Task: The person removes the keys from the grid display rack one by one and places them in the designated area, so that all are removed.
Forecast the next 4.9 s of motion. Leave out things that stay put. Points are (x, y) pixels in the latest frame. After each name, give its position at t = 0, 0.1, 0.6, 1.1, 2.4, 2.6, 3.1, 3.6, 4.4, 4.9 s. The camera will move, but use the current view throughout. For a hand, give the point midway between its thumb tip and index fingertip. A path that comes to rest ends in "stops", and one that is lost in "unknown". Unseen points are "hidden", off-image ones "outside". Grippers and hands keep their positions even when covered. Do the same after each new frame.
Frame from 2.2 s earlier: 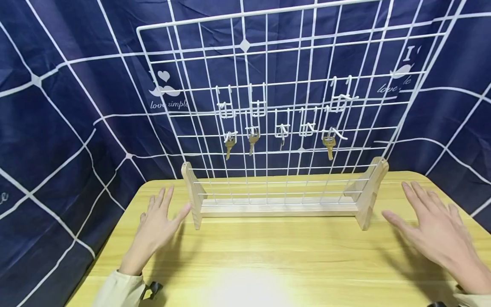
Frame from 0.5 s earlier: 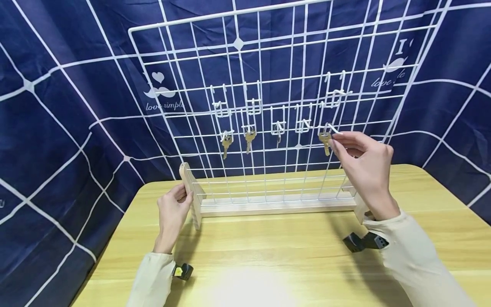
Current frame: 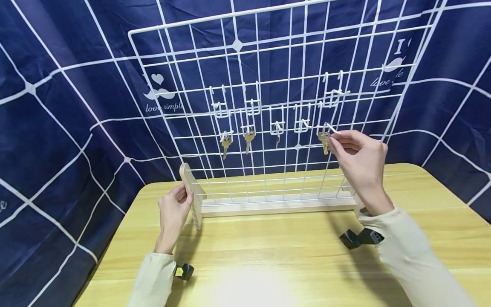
metal key with ring: (325, 141) (326, 140) (337, 138) (335, 137) (352, 141) (357, 148) (364, 168) (366, 183) (358, 193) (348, 201)
right hand: (339, 137) (341, 136) (353, 134) (351, 130) (372, 139) (377, 145) (382, 167) (384, 182) (376, 191) (362, 197)

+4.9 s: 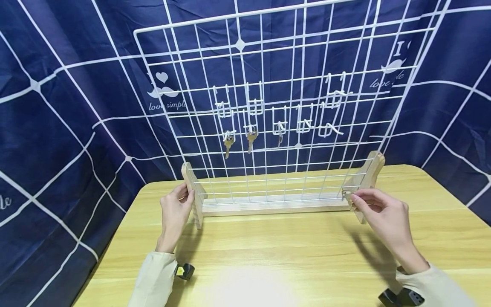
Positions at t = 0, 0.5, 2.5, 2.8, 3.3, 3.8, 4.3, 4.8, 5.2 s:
metal key with ring: (349, 200) (337, 205) (321, 224) stops
right hand: (363, 197) (349, 205) (335, 225) (336, 216) (316, 176) (303, 155) (292, 142) (292, 137) (297, 136)

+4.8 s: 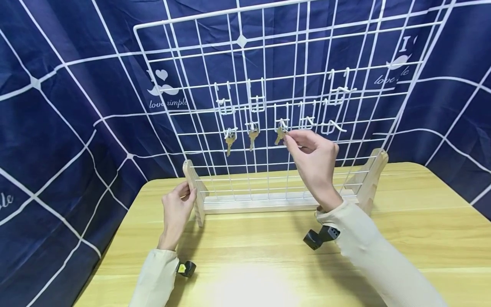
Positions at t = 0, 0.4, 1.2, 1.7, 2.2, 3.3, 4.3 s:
metal key with ring: (280, 135) (284, 136) (290, 134) (301, 141) (310, 159) (330, 185) (337, 211)
right hand: (294, 134) (299, 133) (306, 132) (317, 139) (326, 155) (345, 181) (349, 206)

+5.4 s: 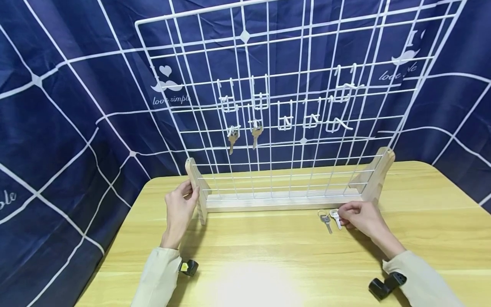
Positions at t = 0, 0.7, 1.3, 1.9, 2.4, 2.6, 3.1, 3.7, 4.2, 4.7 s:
right hand: (348, 215) (349, 217) (348, 219) (349, 219) (355, 215) (349, 207) (322, 184) (286, 161) (271, 145) (263, 136)

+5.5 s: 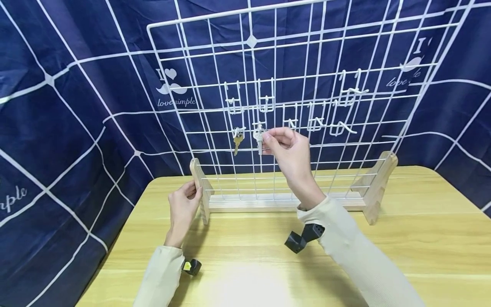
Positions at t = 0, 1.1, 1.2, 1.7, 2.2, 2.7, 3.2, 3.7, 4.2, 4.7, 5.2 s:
metal key with ring: (259, 139) (266, 146) (270, 149) (292, 166) (314, 181) (336, 195) (355, 205) (356, 215) (352, 224) (349, 223) (348, 224)
right hand: (271, 135) (279, 140) (283, 144) (304, 161) (327, 177) (350, 192) (369, 202) (368, 211) (362, 221) stops

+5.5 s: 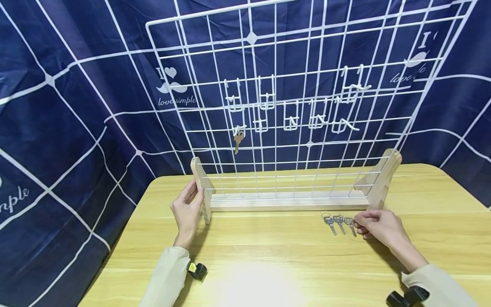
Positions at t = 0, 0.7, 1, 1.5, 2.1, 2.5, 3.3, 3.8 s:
right hand: (366, 220) (357, 207) (343, 195) (313, 179) (283, 160) (262, 151) (248, 141) (246, 140)

